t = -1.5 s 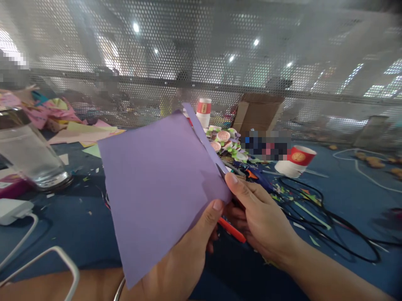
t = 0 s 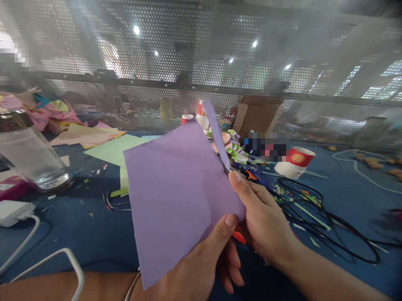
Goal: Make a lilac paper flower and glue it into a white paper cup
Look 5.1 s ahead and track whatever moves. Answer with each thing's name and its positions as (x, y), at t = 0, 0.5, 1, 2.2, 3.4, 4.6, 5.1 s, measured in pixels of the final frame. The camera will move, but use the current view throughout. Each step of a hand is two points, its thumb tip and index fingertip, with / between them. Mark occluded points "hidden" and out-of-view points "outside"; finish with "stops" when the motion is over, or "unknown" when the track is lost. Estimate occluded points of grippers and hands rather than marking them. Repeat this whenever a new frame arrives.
lilac paper sheet: (179, 196) (180, 193) (180, 171) (122, 157) (111, 180) stops
narrow lilac paper strip: (222, 150) (226, 149) (230, 147) (245, 177) (197, 181) (216, 193) (225, 205)
small dark scissors: (227, 171) (232, 170) (258, 162) (252, 163) (240, 173) hidden hidden
left hand: (236, 214)/(238, 269) (232, 210)/(238, 265) (225, 197)/(229, 227) (155, 152)/(150, 154) (170, 141)/(176, 148) (209, 180)/(199, 180) (220, 192)/(212, 191)
right hand: (228, 172)/(224, 194) (233, 171)/(225, 193) (245, 168)/(246, 181) (237, 172)/(245, 183) (229, 185)/(231, 192) (218, 186)/(224, 208) (217, 192)/(223, 212)

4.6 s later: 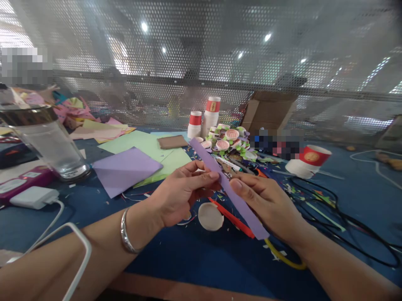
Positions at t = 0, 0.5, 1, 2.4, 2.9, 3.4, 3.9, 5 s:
narrow lilac paper strip: (226, 186) (235, 198) (240, 202) (240, 200) (244, 206) (249, 214) (252, 219) (249, 214)
left hand: (219, 174)/(210, 173) (231, 185)/(223, 185) (234, 181)/(232, 183) (227, 178)/(226, 185) (229, 181)/(230, 190) (236, 187)/(231, 197) (239, 188)/(232, 198) (232, 185)/(228, 192)
right hand: (229, 179)/(234, 201) (228, 184)/(233, 205) (230, 187)/(234, 207) (230, 185)/(246, 209) (229, 185)/(245, 208) (229, 187)/(247, 209) (228, 187)/(247, 209) (228, 186)/(243, 209)

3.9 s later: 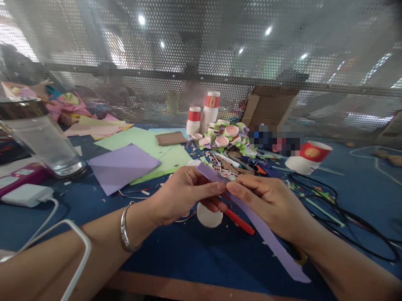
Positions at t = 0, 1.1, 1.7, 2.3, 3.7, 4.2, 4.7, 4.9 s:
narrow lilac paper strip: (251, 216) (249, 211) (251, 212) (257, 223) (205, 188) (223, 175) (225, 177) (228, 180)
left hand: (238, 185)/(232, 194) (231, 181)/(227, 188) (229, 181)/(228, 191) (236, 187)/(234, 200) (206, 167)/(204, 164) (231, 186)/(232, 189) (235, 198)/(240, 193) (232, 199)/(237, 196)
right hand: (227, 183)/(246, 206) (227, 182)/(242, 205) (228, 182)/(242, 205) (226, 180)/(229, 202) (221, 207)/(209, 202) (226, 185)/(227, 196) (229, 176)/(233, 178) (230, 177)/(232, 178)

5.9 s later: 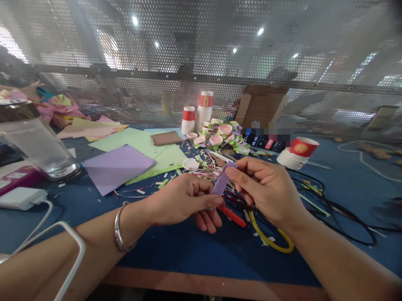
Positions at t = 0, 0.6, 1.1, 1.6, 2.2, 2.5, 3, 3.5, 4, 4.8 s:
narrow lilac paper strip: (222, 181) (223, 180) (209, 200) (207, 194) (208, 196) (209, 196) (206, 196) (207, 194) (197, 173) (209, 179)
small dark scissors: hidden hidden hidden hidden hidden hidden hidden hidden (216, 192) (222, 183)
left hand: (229, 200)/(221, 212) (227, 193)/(216, 206) (216, 189)/(206, 197) (215, 184)/(206, 195) (216, 184)/(206, 197) (216, 184)/(206, 198) (213, 183)/(206, 196) (216, 182)/(207, 194) (203, 163)/(197, 173) (214, 167)/(207, 178)
right hand: (225, 171)/(233, 181) (228, 166)/(230, 181) (218, 185)/(222, 195) (221, 176)/(222, 187) (218, 178)/(223, 189) (216, 180)/(222, 190) (214, 179)/(220, 188) (216, 178)/(220, 190) (220, 188)/(226, 191) (217, 183)/(224, 190)

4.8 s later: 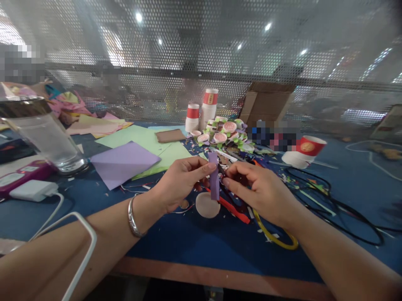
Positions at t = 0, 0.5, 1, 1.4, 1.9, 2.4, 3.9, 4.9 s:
narrow lilac paper strip: (214, 176) (219, 174) (221, 179) (223, 182) (225, 185) (223, 184) (216, 167) (213, 171)
small dark scissors: (227, 180) (230, 171) (231, 166) (230, 167) (229, 166) (230, 165) (229, 164) (226, 161)
left hand: (220, 163)/(212, 175) (222, 162)/(216, 173) (226, 168)/(223, 179) (227, 170)/(222, 182) (230, 171)/(219, 183) (228, 169)/(220, 179) (220, 167)/(214, 177) (219, 171)/(209, 180)
right hand: (222, 179)/(229, 186) (229, 161)/(231, 178) (232, 160)/(234, 180) (232, 161)/(241, 183) (232, 163)/(240, 186) (234, 162)/(241, 185) (232, 163)/(239, 184) (231, 162)/(238, 182)

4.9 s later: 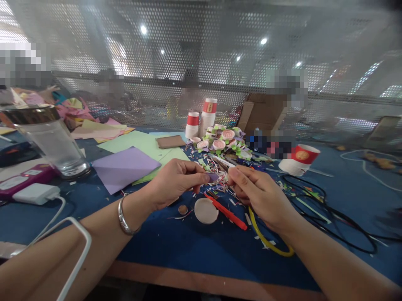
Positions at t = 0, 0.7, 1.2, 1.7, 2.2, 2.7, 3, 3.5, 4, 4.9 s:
narrow lilac paper strip: (212, 177) (214, 181) (216, 185) (213, 172) (216, 176) (210, 186) (209, 185) (215, 183) (205, 172) (200, 168)
small dark scissors: (224, 168) (224, 173) (232, 177) (228, 169) (227, 171) (227, 171) (231, 169) (236, 174) (235, 168) (225, 174)
left hand: (217, 177)/(208, 186) (217, 185)/(214, 191) (219, 190)/(214, 195) (218, 172)/(216, 177) (222, 178)/(221, 181) (224, 179)/(222, 184) (225, 178)/(220, 184) (223, 184)/(218, 187) (216, 173)/(216, 175) (213, 172)/(213, 176)
right hand: (229, 169)/(236, 188) (224, 175)/(227, 189) (216, 182)/(222, 187) (234, 166)/(233, 189) (231, 168)/(233, 193) (230, 169)/(234, 192) (234, 166)/(237, 189) (218, 180)/(226, 186) (228, 172)/(228, 184) (227, 175)/(232, 195)

